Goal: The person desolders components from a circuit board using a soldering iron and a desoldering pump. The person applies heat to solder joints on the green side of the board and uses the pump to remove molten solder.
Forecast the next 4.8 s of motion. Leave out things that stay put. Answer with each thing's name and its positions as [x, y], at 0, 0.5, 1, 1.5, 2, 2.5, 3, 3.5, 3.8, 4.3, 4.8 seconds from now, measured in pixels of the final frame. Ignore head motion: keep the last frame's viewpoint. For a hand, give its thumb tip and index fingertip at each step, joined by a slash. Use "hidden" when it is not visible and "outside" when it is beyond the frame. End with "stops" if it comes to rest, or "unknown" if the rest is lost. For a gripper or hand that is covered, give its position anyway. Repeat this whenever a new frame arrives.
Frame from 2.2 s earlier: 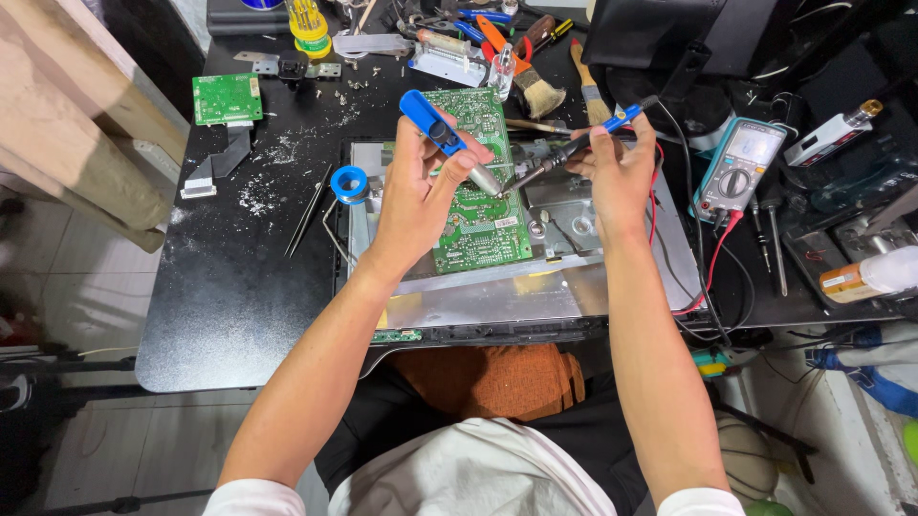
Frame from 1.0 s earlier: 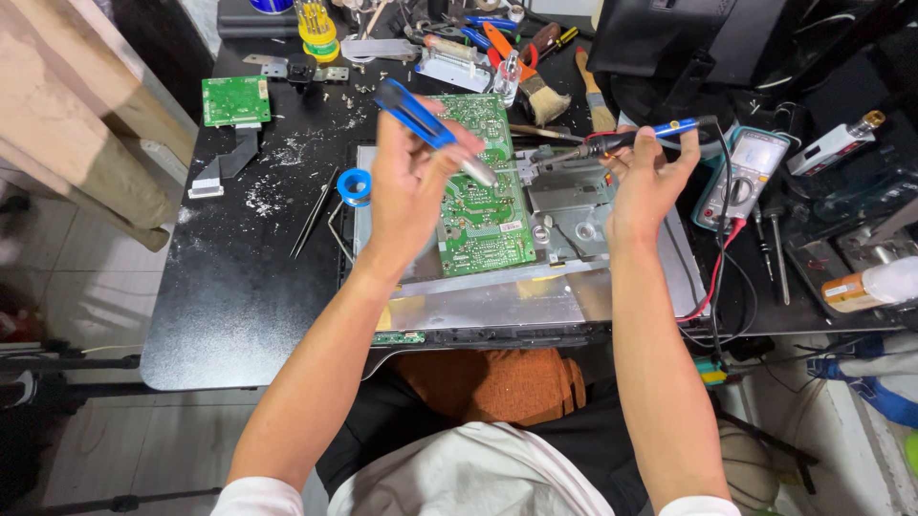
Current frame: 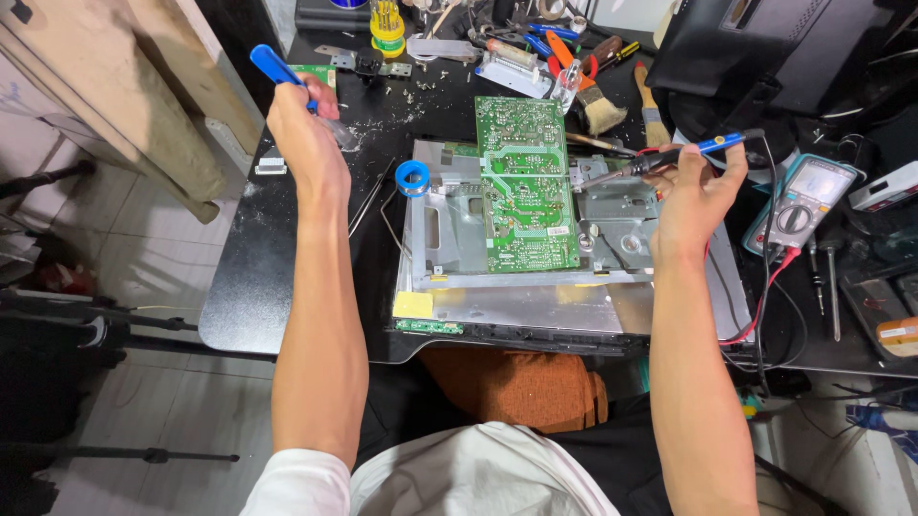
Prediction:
blue and silver desoldering pump: [304, 95] [356, 79] [467, 107] [492, 124] [520, 142] [533, 151] [534, 154] [555, 164] [508, 133] [340, 97] [315, 87]
left hand: [296, 84]/[314, 95] [357, 80]/[353, 50] [463, 107]/[464, 82] [496, 123]/[491, 103] [528, 146]/[519, 120] [543, 161]/[538, 134] [545, 162]/[540, 136] [567, 180]/[560, 161] [523, 139]/[515, 109] [270, 79]/[344, 87] [312, 76]/[334, 86]
right hand: [691, 149]/[724, 133] [683, 153]/[710, 137] [675, 152]/[707, 135] [671, 154]/[699, 138] [671, 155]/[701, 141] [671, 155]/[702, 140] [671, 156]/[701, 141] [670, 154]/[700, 138] [699, 154]/[727, 144] stops

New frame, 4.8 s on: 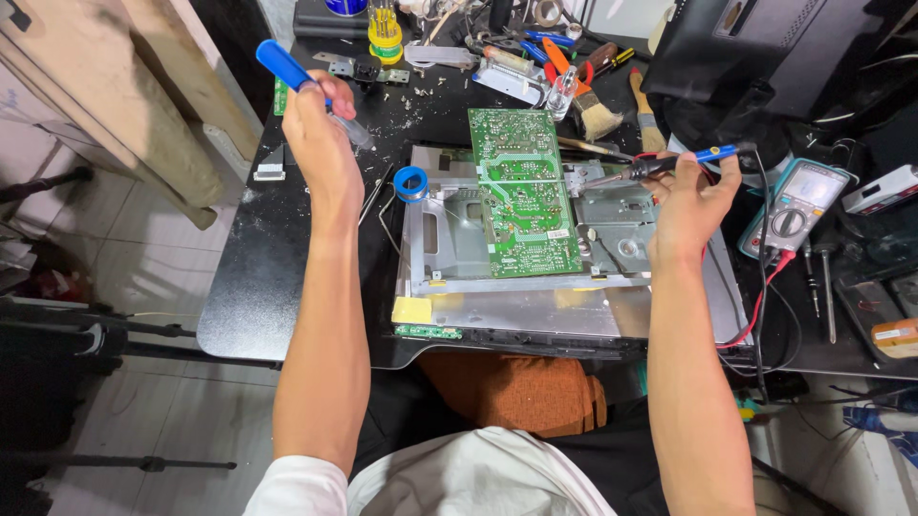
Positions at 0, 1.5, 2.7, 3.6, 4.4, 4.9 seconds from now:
blue and silver desoldering pump: [314, 93] [499, 141] [523, 152] [549, 171] [350, 88] [318, 108]
blue-handled soldering iron: [660, 166] [645, 172] [642, 175] [647, 169] [666, 171] [660, 168]
left hand: [311, 82]/[333, 92] [509, 144]/[499, 118] [539, 162]/[530, 136] [562, 190]/[560, 168] [330, 72]/[344, 41] [265, 81]/[312, 94]
right hand: [689, 156]/[719, 144] [668, 160]/[695, 143] [664, 161]/[687, 148] [670, 160]/[703, 143] [694, 162]/[726, 150] [688, 159]/[718, 144]

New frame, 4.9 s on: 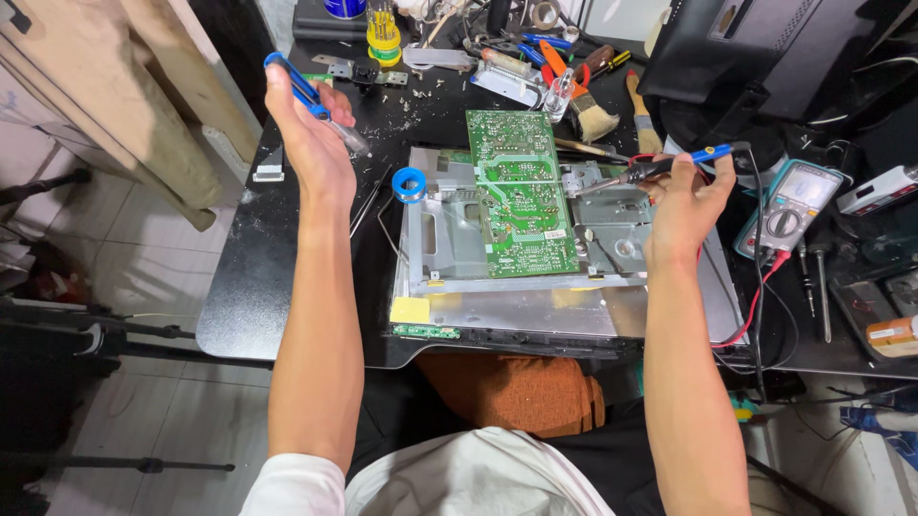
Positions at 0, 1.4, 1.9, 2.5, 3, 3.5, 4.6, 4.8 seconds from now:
blue and silver desoldering pump: [317, 107] [461, 117] [524, 150] [532, 159] [529, 156] [532, 160] [339, 99] [318, 99]
left hand: [264, 81]/[312, 95] [465, 118]/[460, 92] [535, 160]/[530, 136] [545, 170]/[541, 149] [543, 168]/[539, 146] [546, 171]/[542, 150] [267, 81]/[340, 80] [259, 78]/[314, 91]
right hand: [684, 159]/[713, 144] [668, 162]/[698, 151] [667, 164]/[699, 151] [667, 163]/[700, 150] [667, 163]/[700, 150] [668, 164]/[701, 151] [697, 165]/[736, 155] [691, 163]/[728, 155]

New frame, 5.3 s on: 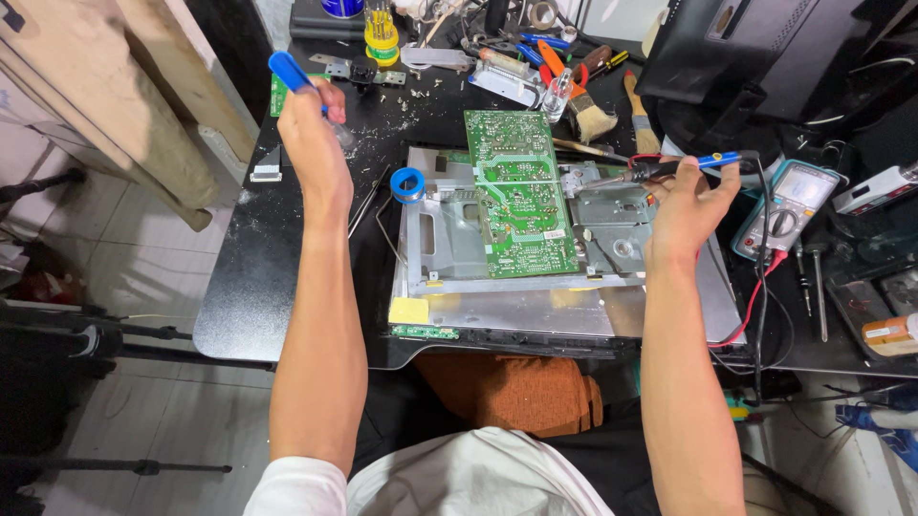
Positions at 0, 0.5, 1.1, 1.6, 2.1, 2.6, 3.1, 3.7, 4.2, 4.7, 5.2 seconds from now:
blue and silver desoldering pump: [310, 96] [310, 98] [461, 121] [500, 138] [518, 151] [528, 157] [541, 169] [484, 124] [306, 100] [299, 96] [382, 110]
left hand: [308, 90]/[328, 100] [310, 92]/[325, 95] [468, 122]/[465, 82] [507, 145]/[499, 116] [527, 159]/[521, 132] [539, 168]/[535, 144] [555, 187]/[551, 162] [500, 130]/[494, 93] [250, 81]/[302, 79] [288, 93]/[311, 100] [398, 105]/[392, 110]
right hand: [691, 161]/[726, 152] [690, 163]/[723, 152] [673, 164]/[703, 151] [669, 163]/[701, 152] [668, 163]/[700, 153] [668, 163]/[700, 152] [669, 163]/[702, 152] [692, 164]/[720, 155] [683, 164]/[712, 153] [683, 163]/[710, 152] [685, 163]/[695, 152]

